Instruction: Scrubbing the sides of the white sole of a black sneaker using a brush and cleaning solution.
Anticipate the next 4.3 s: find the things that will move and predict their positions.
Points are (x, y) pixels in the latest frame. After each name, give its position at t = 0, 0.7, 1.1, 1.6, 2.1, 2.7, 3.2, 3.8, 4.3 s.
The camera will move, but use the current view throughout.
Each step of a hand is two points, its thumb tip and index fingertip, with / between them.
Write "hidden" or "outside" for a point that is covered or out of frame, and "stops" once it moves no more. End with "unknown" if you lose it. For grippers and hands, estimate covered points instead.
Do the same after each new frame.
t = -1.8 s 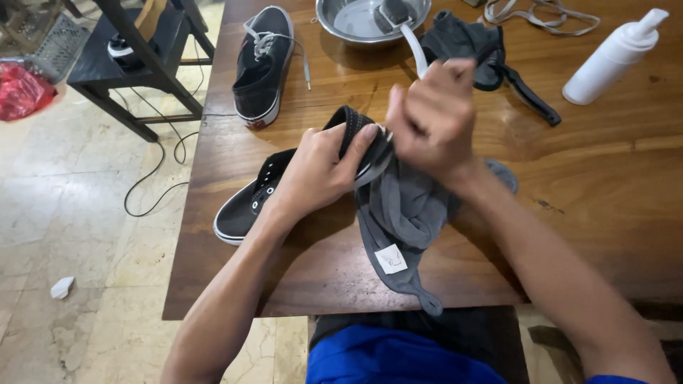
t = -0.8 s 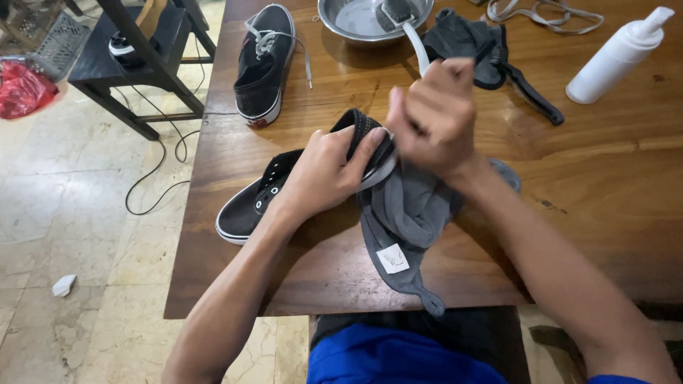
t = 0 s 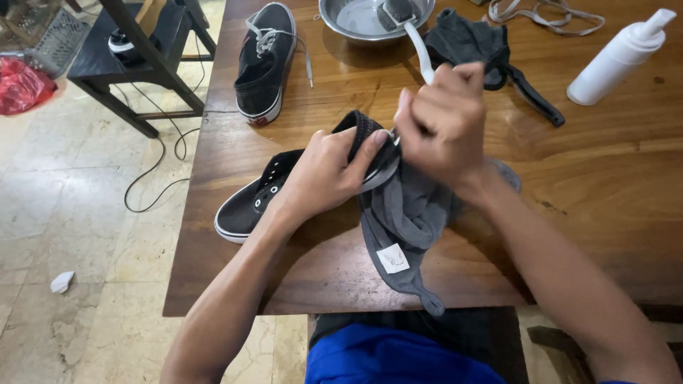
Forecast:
small black brush: (491, 60) (487, 66) (491, 57) (513, 48) (488, 60) (486, 69) (490, 56) (466, 74) (501, 48)
left hand: (382, 137)/(344, 163) (381, 135)/(350, 161) (378, 135)/(356, 157) (377, 132)/(349, 159) (375, 128)/(353, 156) (373, 125)/(354, 160) (368, 121)/(350, 159) (373, 127)/(347, 156) (372, 126)/(345, 157)
right hand: (407, 92)/(420, 132) (399, 103)/(417, 140) (405, 90)/(425, 128) (417, 82)/(433, 121) (399, 99)/(411, 135) (400, 107)/(411, 142) (404, 91)/(417, 130) (382, 117)/(401, 150) (412, 77)/(420, 115)

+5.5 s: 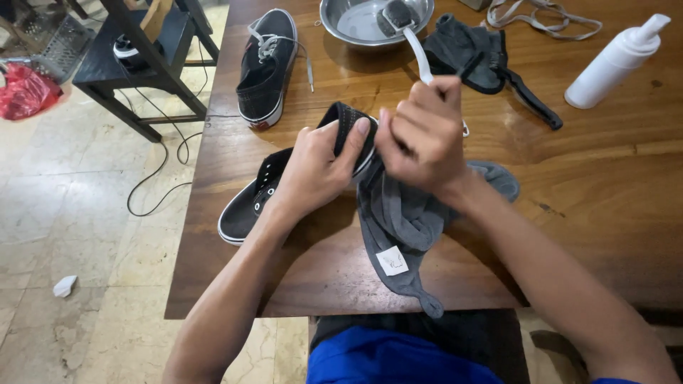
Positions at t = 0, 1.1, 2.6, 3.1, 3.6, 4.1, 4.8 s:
small black brush: (467, 71) (501, 45) (481, 68) (487, 56) (467, 68) (484, 56) (504, 51)
left hand: (363, 119)/(345, 158) (364, 124)/(332, 158) (371, 131)/(352, 166) (375, 134)/(346, 164) stops
right hand: (384, 107)/(398, 142) (411, 76)/(422, 117) (393, 103)/(406, 140) (403, 85)/(414, 118) (386, 112)/(402, 146) (401, 88)/(419, 126) (415, 84)/(424, 117)

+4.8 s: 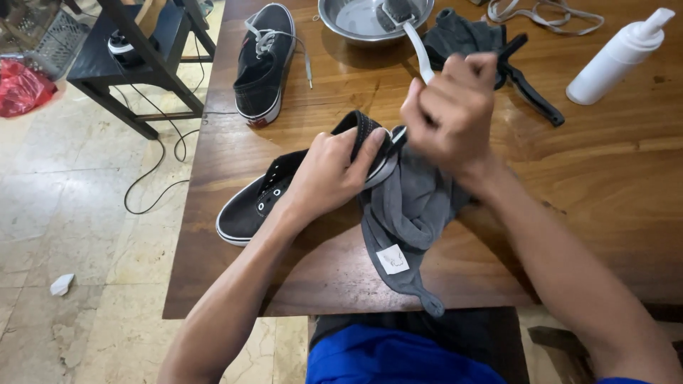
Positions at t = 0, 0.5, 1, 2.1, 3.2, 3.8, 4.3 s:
small black brush: (508, 49) (481, 59) (500, 55) (487, 55) (474, 74) (474, 64) (475, 51)
left hand: (382, 136)/(352, 163) (381, 135)/(351, 161) (377, 130)/(347, 159) (380, 135)/(354, 159) (380, 132)/(350, 160) (383, 140)/(359, 164) (393, 145)/(367, 168)
right hand: (417, 83)/(426, 116) (398, 98)/(411, 129) (408, 89)/(423, 127) (408, 87)/(418, 122) (392, 114)/(408, 149) (393, 107)/(413, 144) (406, 97)/(425, 127)

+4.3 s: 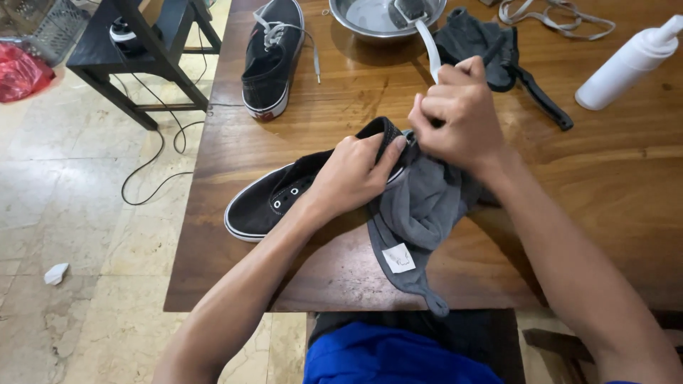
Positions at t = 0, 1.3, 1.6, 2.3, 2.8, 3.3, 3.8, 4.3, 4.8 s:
small black brush: (492, 50) (489, 60) (491, 60) (520, 48) (507, 45) (476, 74) (507, 53) (465, 78) (499, 48)
left hand: (403, 143)/(375, 165) (392, 133)/(374, 159) (396, 136)/(367, 159) (394, 129)/(362, 158) (393, 129)/(362, 158) (387, 131)/(376, 157) (392, 128)/(361, 155) (389, 128)/(362, 154) (387, 123)/(360, 152)
right hand: (419, 94)/(437, 125) (416, 107)/(427, 135) (417, 106)/(429, 134) (439, 83)/(454, 117) (427, 83)/(443, 116) (401, 116)/(412, 147) (427, 87)/(438, 118) (392, 120)/(413, 150) (417, 78)/(433, 114)

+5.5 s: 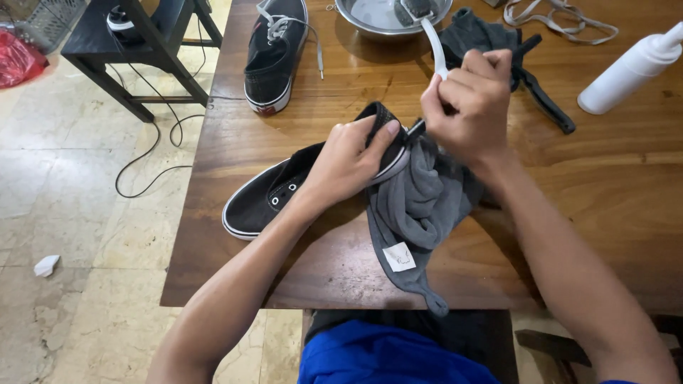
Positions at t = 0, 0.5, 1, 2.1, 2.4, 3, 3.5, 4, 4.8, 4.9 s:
small black brush: (524, 48) (492, 61) (513, 54) (501, 69) (510, 62) (520, 52) (491, 55) (502, 52) (491, 56) (506, 47)
left hand: (395, 124)/(368, 154) (397, 125)/(366, 152) (399, 126)/(368, 153) (396, 121)/(381, 149) (397, 124)/(368, 150) (400, 128)/(370, 152) (403, 131)/(372, 153) (389, 136)/(360, 148) stops
right hand: (437, 76)/(451, 112) (416, 99)/(439, 135) (435, 85)/(450, 120) (416, 109)/(423, 146) (422, 104)/(433, 140) (434, 86)/(449, 121) (419, 93)/(444, 130) (424, 88)/(448, 128) (415, 102)/(438, 134) (427, 87)/(444, 119)

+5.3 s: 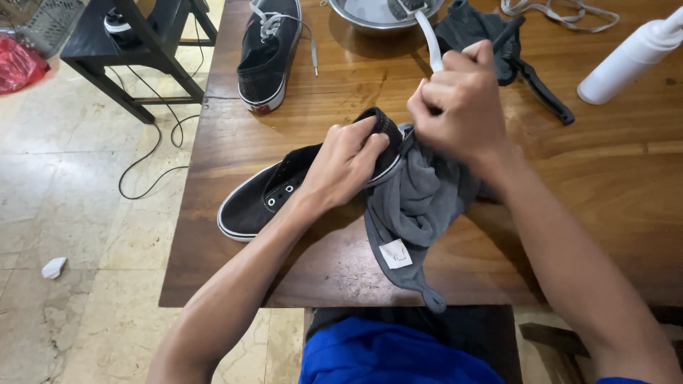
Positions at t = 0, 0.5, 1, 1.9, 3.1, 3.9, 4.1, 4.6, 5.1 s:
black sneaker without laces: (306, 177) (308, 177) (298, 173) (295, 163) (290, 166) (293, 167) (296, 166) (296, 171) (305, 166)
small black brush: (504, 35) (493, 44) (501, 69) (521, 100) stops
gray towel with white label: (419, 204) (419, 204) (419, 204) (401, 199) (376, 189) (389, 178) (387, 184) (390, 182) (402, 177)
left hand: (381, 133)/(355, 147) (381, 133)/(355, 147) (374, 122)/(348, 143) (364, 102)/(361, 120) (347, 93)/(349, 120) (358, 100)/(355, 124) (363, 102)/(357, 127) (368, 111)/(358, 134) (367, 104)/(336, 131)
right hand: (422, 82)/(437, 112) (412, 94)/(427, 120) (515, 46)/(517, 40) (380, 141)/(382, 139) (361, 160)/(398, 107) (406, 125)/(412, 118) (393, 141)/(404, 128) (400, 137)/(406, 143) (419, 122)/(417, 89)

